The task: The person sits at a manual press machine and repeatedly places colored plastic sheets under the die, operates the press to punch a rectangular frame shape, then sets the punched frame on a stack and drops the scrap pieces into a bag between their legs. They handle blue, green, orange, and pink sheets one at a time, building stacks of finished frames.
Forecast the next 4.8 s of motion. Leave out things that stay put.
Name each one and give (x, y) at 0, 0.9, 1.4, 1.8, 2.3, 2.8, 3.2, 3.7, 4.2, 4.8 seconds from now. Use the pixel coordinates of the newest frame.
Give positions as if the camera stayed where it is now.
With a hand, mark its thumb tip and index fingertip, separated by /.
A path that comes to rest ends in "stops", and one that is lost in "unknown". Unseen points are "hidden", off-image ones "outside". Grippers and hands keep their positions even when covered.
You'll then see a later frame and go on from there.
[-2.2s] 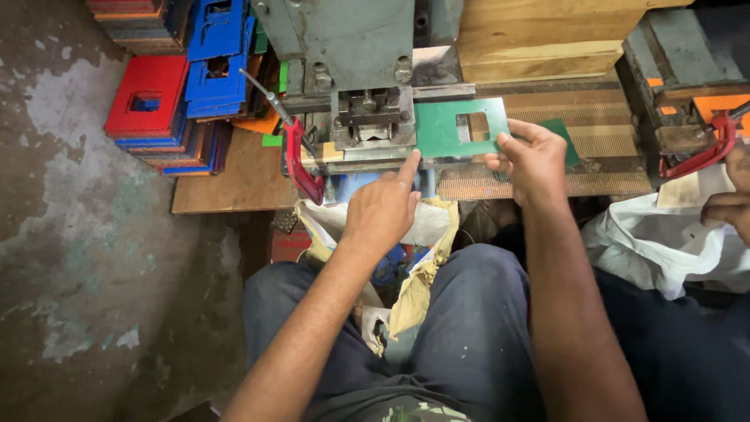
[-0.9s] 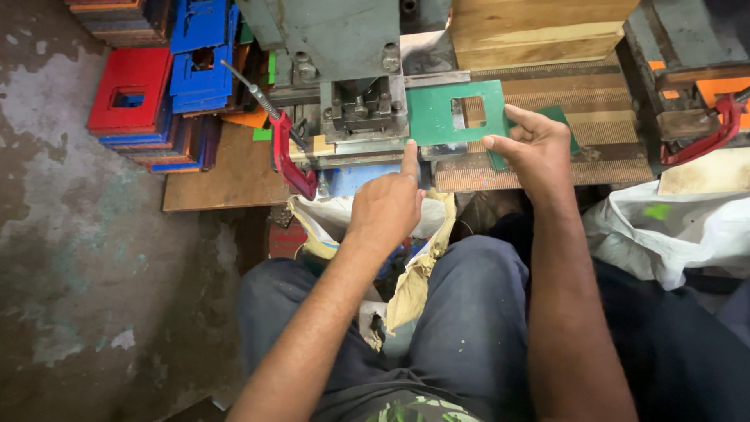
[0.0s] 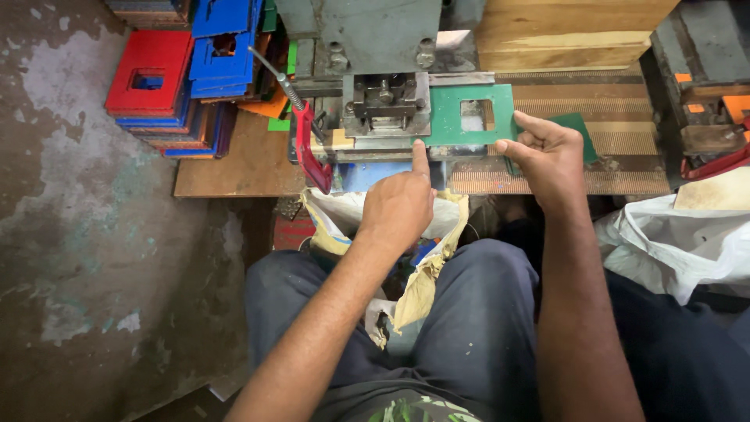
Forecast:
green plastic sheet with cutout: (468, 115) (413, 120) (409, 120) (410, 120) (410, 120) (409, 118) (409, 116) (408, 116) (448, 173) (285, 229)
left hand: (431, 196)/(413, 143) (386, 185)/(355, 143) (387, 185)/(354, 143) (388, 182)/(355, 141) (387, 193)/(359, 145) (358, 286)/(350, 272) (362, 293)/(352, 281) (362, 294)/(354, 282) (360, 248)/(356, 227) (236, 268)/(235, 259)
right hand: (499, 144)/(514, 111) (445, 146)/(460, 123) (444, 145)/(461, 120) (444, 144)/(460, 119) (445, 143)/(460, 118) (451, 131)/(462, 113) (451, 116)/(457, 109) (444, 118)/(449, 107) (493, 173)/(492, 156) (545, 146)/(555, 141)

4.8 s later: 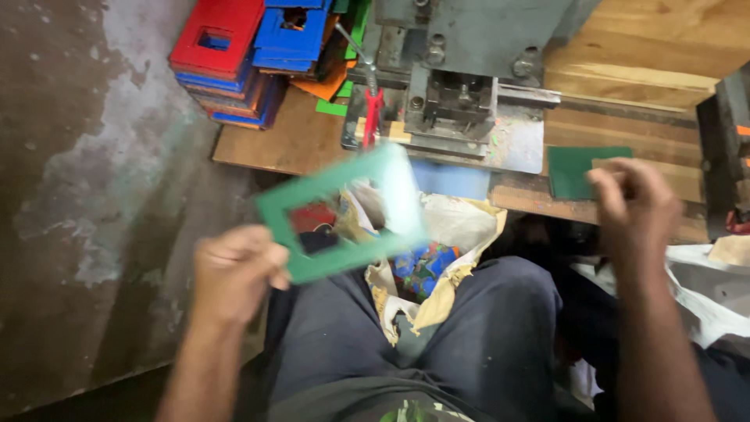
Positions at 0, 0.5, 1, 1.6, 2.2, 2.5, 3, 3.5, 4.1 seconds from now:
green plastic sheet with cutout: (342, 215) (309, 0) outside stops
green plastic sheet with cutout: (588, 172) (594, 176) (616, 167) (541, 142) (509, 129) (467, 124) stops
left hand: (280, 245)/(278, 236) (292, 34)/(290, 40) (286, 35)/(276, 26) (487, 212)/(492, 161) (459, 193)/(459, 145) (414, 191)/(408, 138) (419, 189)/(410, 138) (418, 191)/(410, 138) (400, 302)/(401, 280)
right hand: (598, 177)/(607, 174) (617, 179)/(636, 183) (658, 169)/(682, 169) (585, 159)/(582, 145) (543, 162)/(561, 131) (494, 156)/(517, 130) (496, 157)/(520, 129) (496, 157)/(520, 128) (503, 153)/(518, 133)

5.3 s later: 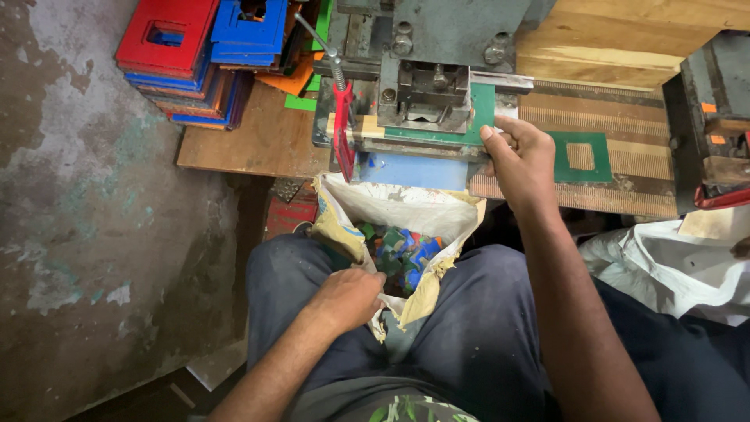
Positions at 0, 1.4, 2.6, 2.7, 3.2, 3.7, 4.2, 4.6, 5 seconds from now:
green plastic sheet with cutout: (443, 115) (276, 174) outside stops
green plastic sheet with cutout: (567, 156) (568, 155) (575, 123) (540, 127) (498, 120) (443, 112) stops
left hand: (380, 302)/(376, 289) (227, 232)/(228, 228) (289, 139)/(291, 136) (394, 176)/(396, 157) (449, 190)/(451, 138) (385, 189)/(386, 132) (395, 187)/(388, 131) (396, 187)/(389, 131) (397, 252)/(398, 210)
right hand: (484, 130)/(492, 117) (597, 161)/(631, 154) (634, 145)/(628, 133) (594, 145)/(589, 135) (537, 139)/(536, 128) (473, 142)/(491, 116) (475, 142)/(493, 118) (475, 141)/(492, 114) (476, 139)/(491, 112)

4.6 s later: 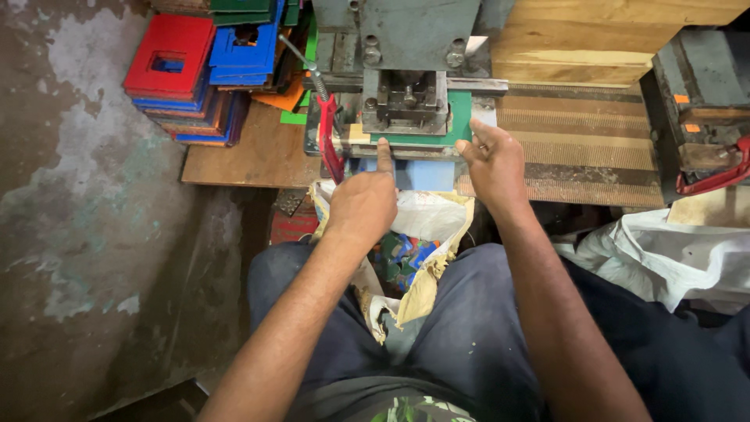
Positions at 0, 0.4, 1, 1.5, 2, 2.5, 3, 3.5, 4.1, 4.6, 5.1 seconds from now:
green plastic sheet with cutout: (424, 121) (425, 119) (428, 118) (429, 118) (430, 120) (451, 207) (220, 164) outside outside stops
left hand: (386, 192)/(376, 139) (390, 252)/(389, 213) (367, 283)/(368, 259) (371, 286)/(371, 265) (371, 286)/(370, 262) (387, 248)/(388, 225) (204, 231)/(209, 228) (248, 8)/(252, 14) (244, 9)/(242, 12) (313, 259)/(310, 253) (340, 264)/(334, 253)
right hand: (458, 144)/(473, 118) (458, 142)/(471, 116) (470, 135)/(479, 118) (468, 129)/(473, 115) (466, 135)/(471, 117) (508, 219)/(507, 193) (428, 247)/(424, 219) (429, 269)/(423, 246) (424, 264)/(421, 244) (193, 104)/(206, 80) outside

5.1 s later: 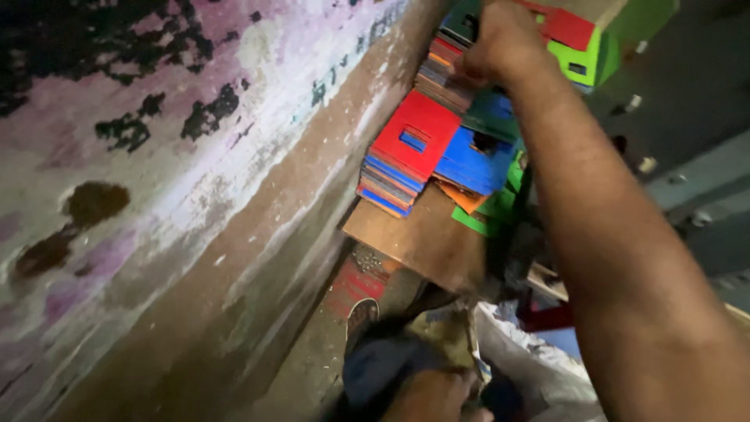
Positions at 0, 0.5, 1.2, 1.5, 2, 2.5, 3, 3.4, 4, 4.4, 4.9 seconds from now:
green-topped bundle of plastic sheets: (466, 26) (451, 41) (466, 31) (468, 30) (493, 261) outside outside outside (748, 326) stops
left hand: (484, 416)/(468, 390) (483, 406)/(474, 381) (479, 381)/(470, 360) (477, 300)/(477, 297) (393, 228)/(454, 223) outside outside (732, 342)/(713, 328) (704, 316)/(697, 336) outside outside/(445, 397)
right hand: (460, 72)/(482, 29) (441, 93)/(458, 32) (454, 80)/(452, 15) (449, 80)/(450, 6) (472, 330)/(473, 254) outside outside outside/(749, 368) outside outside (452, 88)/(473, 43)

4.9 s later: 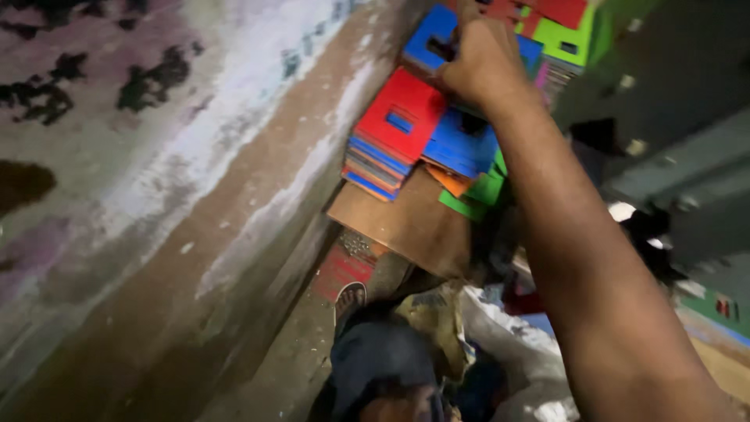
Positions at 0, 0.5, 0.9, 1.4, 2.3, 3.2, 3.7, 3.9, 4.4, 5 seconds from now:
blue-topped bundle of plastic sheets: (437, 45) (446, 43) (446, 36) (498, 156) outside (700, 364) (714, 372) (701, 365) stops
blue plastic sheet with cutout: (437, 41) (446, 40) (446, 32) (498, 155) outside (699, 363) (708, 366) (696, 361) (675, 350) outside
left hand: (427, 410)/(428, 377) (430, 411)/(427, 379) (430, 402)/(423, 371) (431, 385)/(422, 354) outside (672, 352)/(663, 342) (657, 393)/(632, 357) (660, 382)/(634, 331) (660, 390)/(645, 339) outside/(606, 395)
right hand: (439, 64)/(461, 15) (431, 76)/(437, 43) (436, 72)/(439, 35) (469, 15)/outside outside (688, 401)/(702, 356) (696, 397)/(716, 359) (730, 378)/(746, 365) (714, 371)/(719, 381) outside

